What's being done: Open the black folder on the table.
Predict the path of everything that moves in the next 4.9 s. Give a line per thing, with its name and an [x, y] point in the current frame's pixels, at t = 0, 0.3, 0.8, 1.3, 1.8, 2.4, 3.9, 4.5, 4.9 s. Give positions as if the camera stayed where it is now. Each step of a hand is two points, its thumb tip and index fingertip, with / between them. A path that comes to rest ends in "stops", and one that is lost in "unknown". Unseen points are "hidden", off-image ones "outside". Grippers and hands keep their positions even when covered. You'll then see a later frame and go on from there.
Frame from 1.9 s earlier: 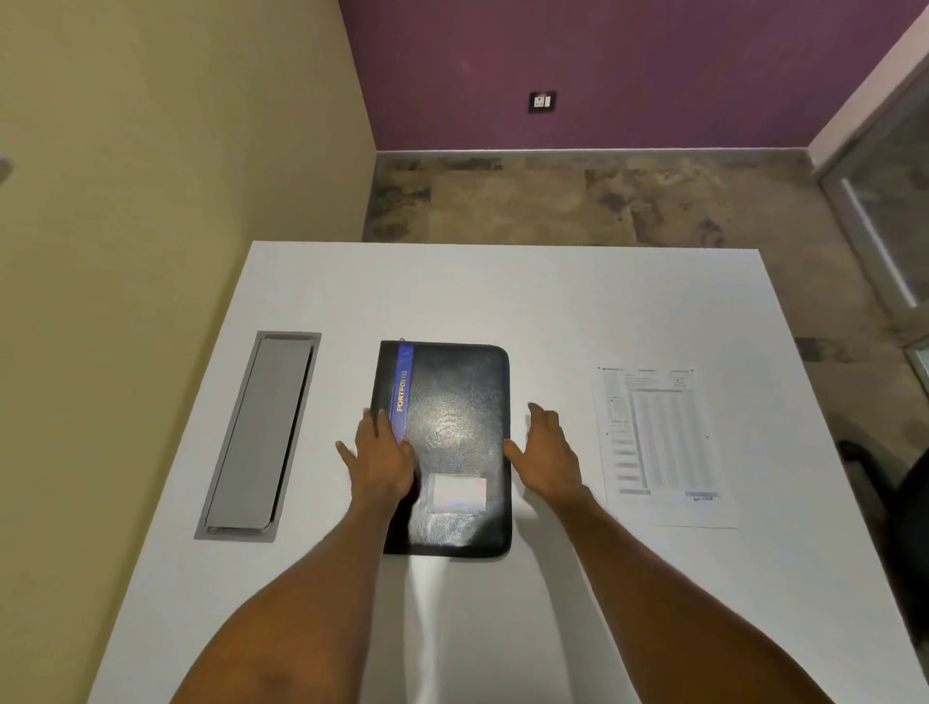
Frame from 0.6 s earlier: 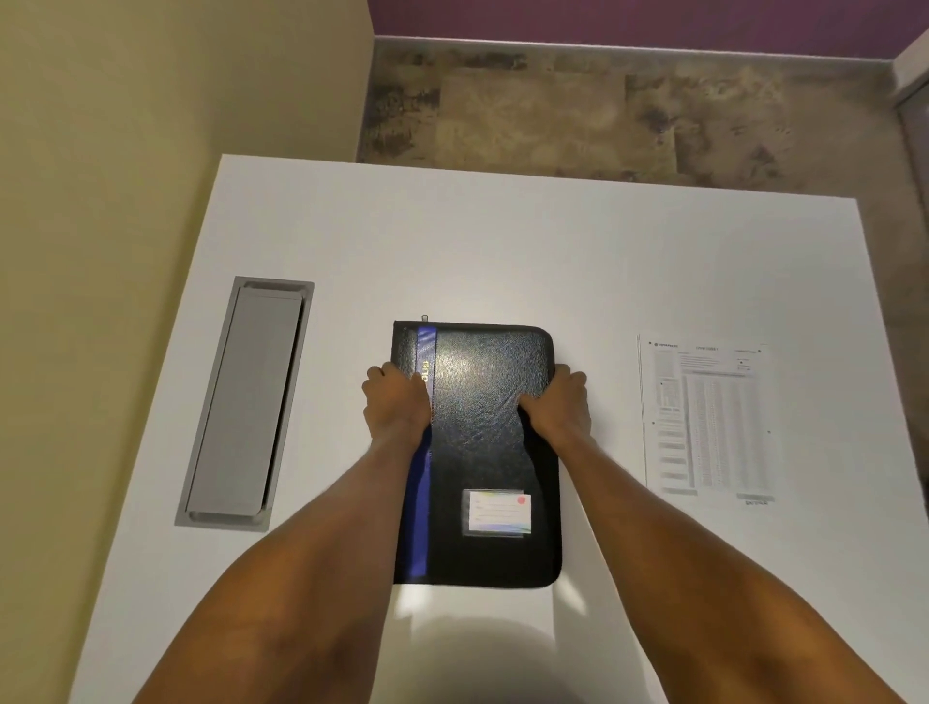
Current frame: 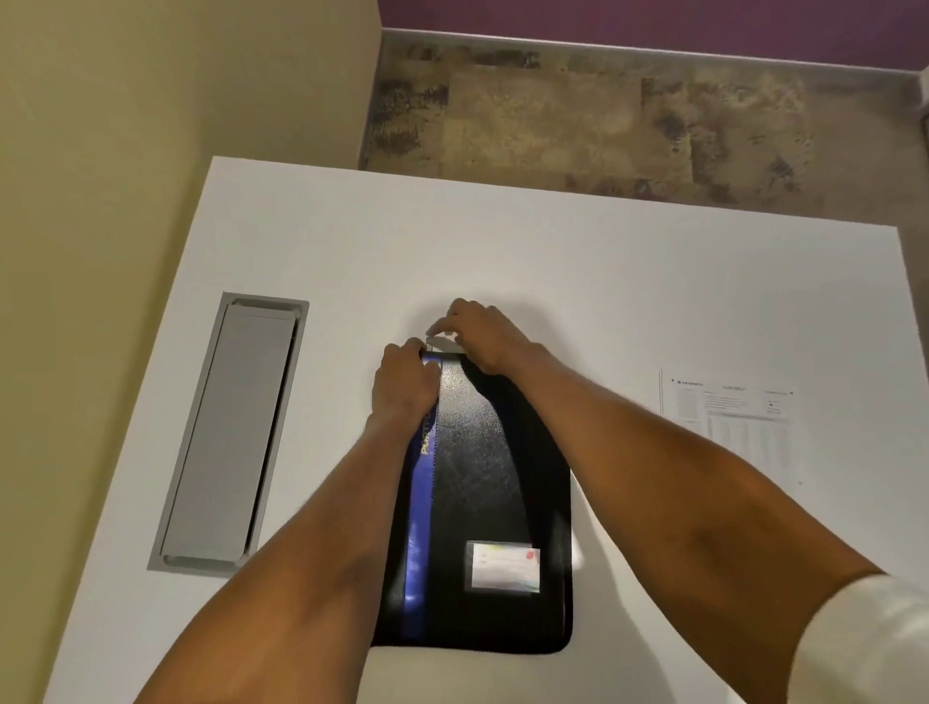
black zip folder: [476, 491] [479, 494] [479, 497] [481, 499] [482, 502] [470, 498] [488, 514] [490, 485] [487, 488]
left hand: [427, 360]/[422, 349] [428, 358]/[424, 352] [427, 359]/[423, 356] [430, 358]/[427, 358] [428, 358]/[426, 358] [403, 364]/[404, 364] [562, 380]/[568, 387] [544, 344]/[556, 348] [554, 356]/[557, 344]
right hand: [460, 337]/[435, 334] [449, 344]/[436, 347] [448, 347]/[442, 356] [460, 349]/[437, 351] [459, 356]/[438, 354] [489, 351]/[500, 352] [589, 419]/[586, 425] [588, 498]/[590, 485] [595, 588]/[586, 586]

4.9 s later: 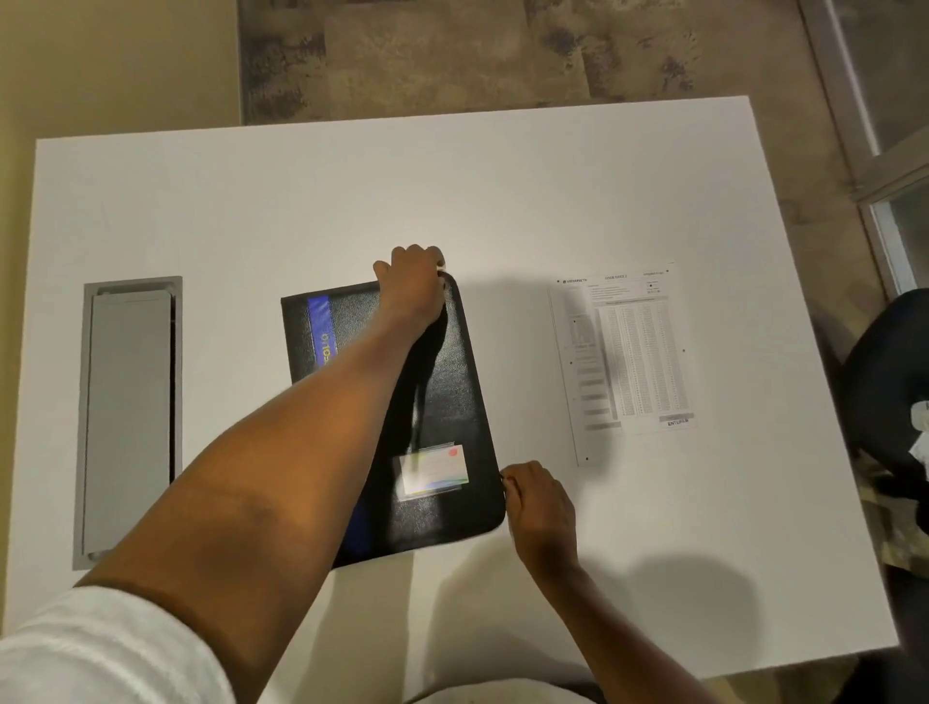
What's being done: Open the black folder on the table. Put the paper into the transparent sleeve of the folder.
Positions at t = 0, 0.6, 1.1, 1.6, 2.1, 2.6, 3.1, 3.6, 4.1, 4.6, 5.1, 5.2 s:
black zip folder: [401, 418] [395, 402] [394, 395] [394, 396] [393, 399] [377, 420] [322, 440] [294, 433] [322, 434] [318, 440] [310, 443] [310, 443]
left hand: [437, 278]/[439, 267] [471, 546]/[496, 463] [476, 540]/[493, 473] [477, 538]/[494, 468] [462, 544]/[486, 493] [443, 598]/[456, 532] [168, 602]/[187, 580] [59, 589]/[38, 572] [161, 581]/[143, 572] [178, 584]/[134, 558] [413, 460]/[384, 424] [463, 437]/[437, 400]
right hand: [511, 482]/[505, 483] [516, 485]/[511, 491] [506, 529]/[500, 528] [397, 573]/[398, 562] [373, 595]/[379, 582] [447, 547]/[441, 519] [454, 559]/[443, 500] [478, 561]/[471, 501] [497, 563]/[493, 509] [500, 557]/[492, 501] [609, 429]/[623, 374] [639, 408]/[654, 358]

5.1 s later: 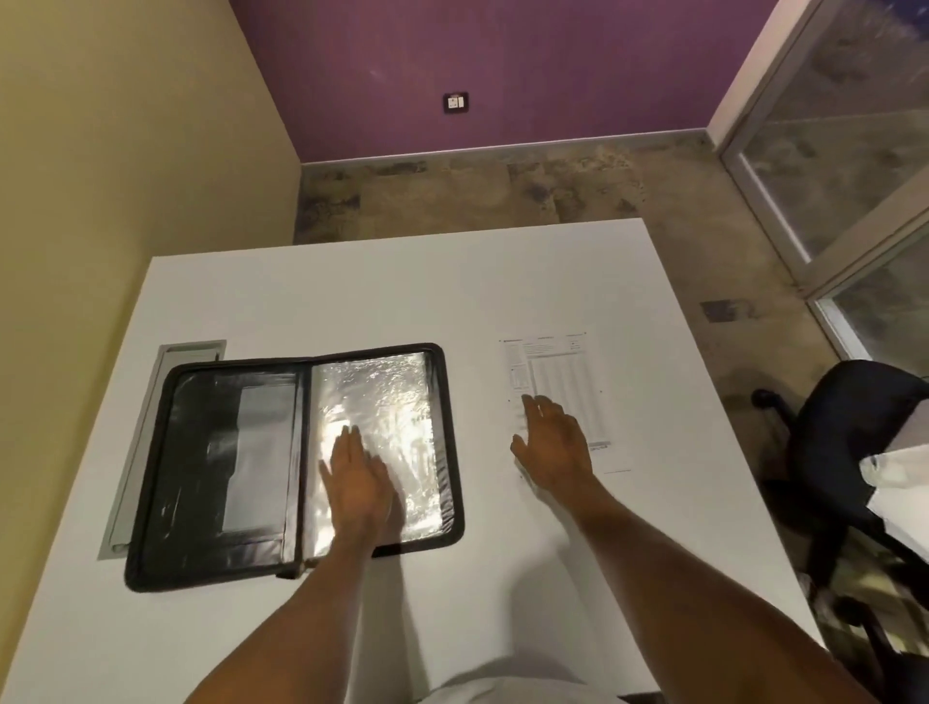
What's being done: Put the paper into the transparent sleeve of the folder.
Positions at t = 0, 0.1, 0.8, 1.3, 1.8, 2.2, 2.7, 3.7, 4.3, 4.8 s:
printed paper sheet: [560, 399] [560, 399] [552, 400] [551, 403] [553, 403] [552, 401] [554, 376] [568, 386] [558, 384] [488, 399]
left hand: [369, 454]/[352, 429] [408, 437]/[392, 413] [520, 406]/[495, 394] [522, 391]/[499, 400] [510, 402]/[516, 395] [506, 399]/[504, 393] [525, 364]/[522, 350] [545, 380]/[545, 365] [538, 396]/[533, 384] [461, 413]/[460, 396]
right hand: [518, 431]/[530, 391] [543, 417]/[555, 382] [600, 394]/[613, 383] [593, 401]/[609, 384] [595, 402]/[609, 386] [595, 370]/[601, 362] [596, 359]/[584, 347] [596, 391]/[601, 380] [593, 389]/[592, 377] [526, 396]/[520, 382]

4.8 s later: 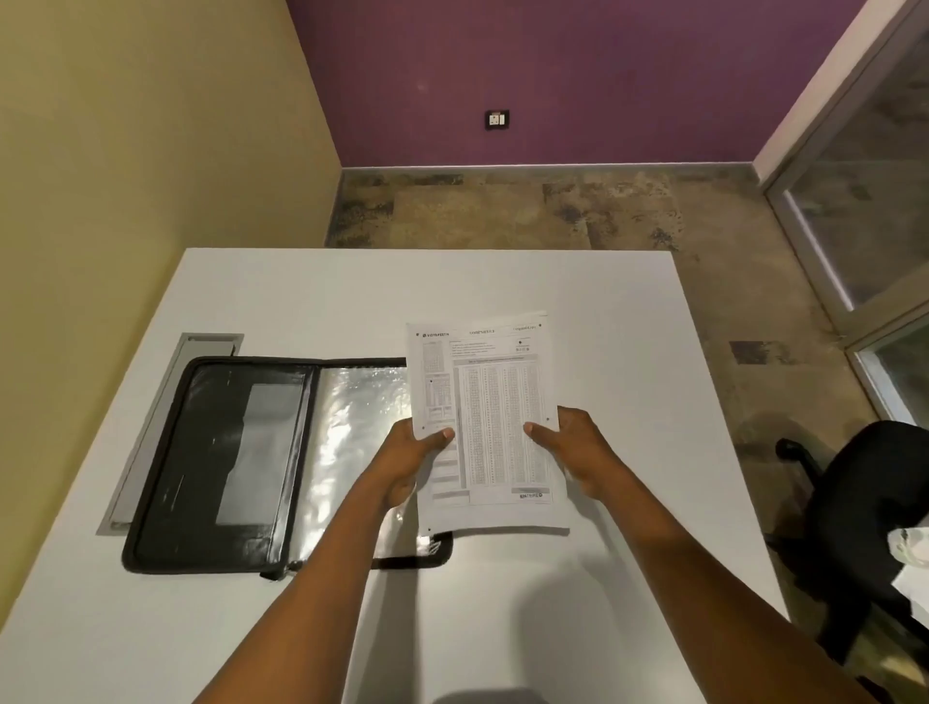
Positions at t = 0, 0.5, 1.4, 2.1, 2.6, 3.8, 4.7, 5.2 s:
printed paper sheet: [486, 424] [394, 418] [410, 377] [422, 367] [424, 365] [340, 262] [338, 278] [349, 309]
left hand: [455, 435]/[457, 418] [346, 423]/[352, 416] [331, 376]/[331, 375] [325, 372]/[330, 375] [339, 370]/[344, 370] [341, 370]/[344, 369] [339, 370]/[342, 369] [388, 368]/[387, 367]
right hand: [523, 426]/[519, 411] [429, 414]/[426, 398] [437, 376]/[436, 373] [447, 368]/[449, 361] [449, 369]/[449, 361] [374, 261]/[373, 255] [368, 274]/[367, 269] [374, 309]/[370, 304]

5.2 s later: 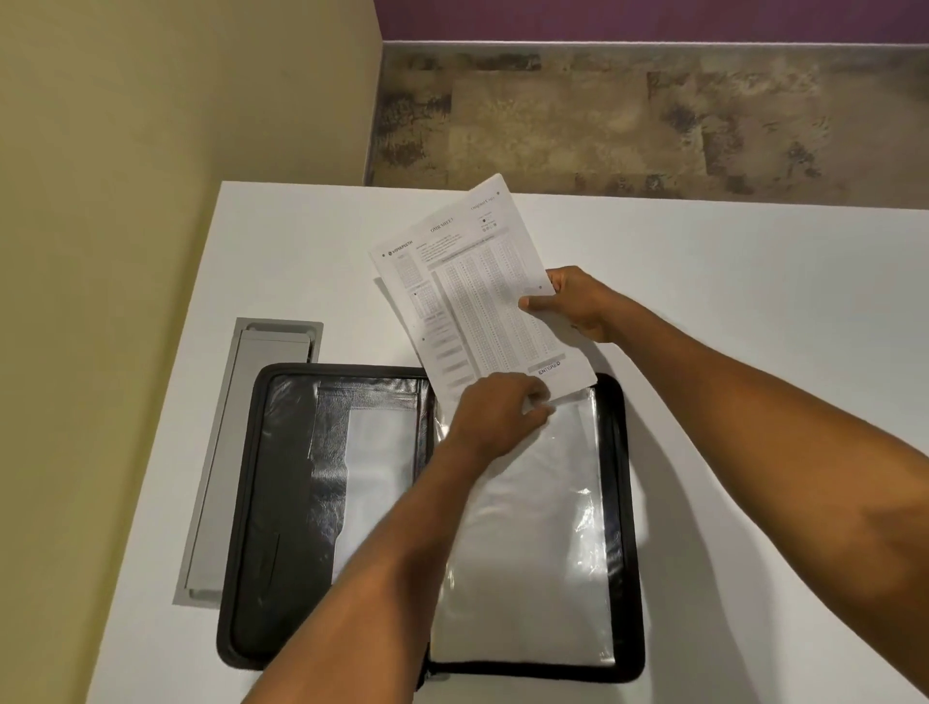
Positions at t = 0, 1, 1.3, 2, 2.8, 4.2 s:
printed paper sheet: [482, 302] [493, 335] [492, 337] [505, 345] [506, 367] [528, 505]
left hand: [551, 403]/[543, 395] [588, 394]/[587, 403] [598, 399]/[597, 406] [589, 377]/[591, 383] [589, 373]/[589, 385] [589, 388]/[595, 394]
right hand: [521, 304]/[513, 294] [525, 323]/[526, 317] [523, 321]/[534, 319] [555, 330]/[554, 338] [561, 311]/[560, 311] [598, 395]/[578, 404]

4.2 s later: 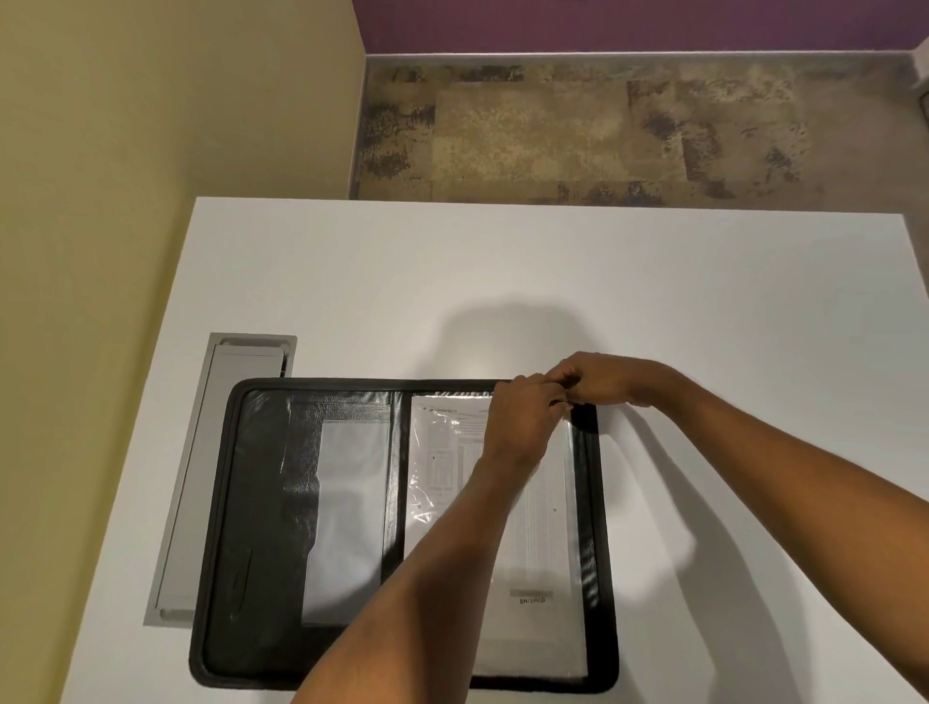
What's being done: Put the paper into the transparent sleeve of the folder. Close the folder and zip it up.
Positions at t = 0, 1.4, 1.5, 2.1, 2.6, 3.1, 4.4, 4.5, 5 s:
black zip folder: [399, 525] [399, 525] [399, 525] [399, 525] [399, 525] [399, 525] [401, 518] [402, 520] [412, 563]
printed paper sheet: [505, 515] [497, 542] stops
left hand: [561, 397]/[568, 402] [474, 411]/[480, 417] [475, 411]/[479, 409] [452, 400]/[444, 410] [445, 397]/[445, 401] [494, 513]/[506, 466] [247, 497]/[211, 480] [229, 493]/[196, 484] [213, 509]/[204, 503]
right hand: [570, 403]/[549, 414] [542, 412]/[544, 412] [544, 415]/[543, 417] [563, 401]/[551, 414] [563, 410]/[568, 416] [570, 430]/[565, 413] [577, 645]/[593, 589] [575, 648]/[589, 588] [506, 647]/[526, 573]

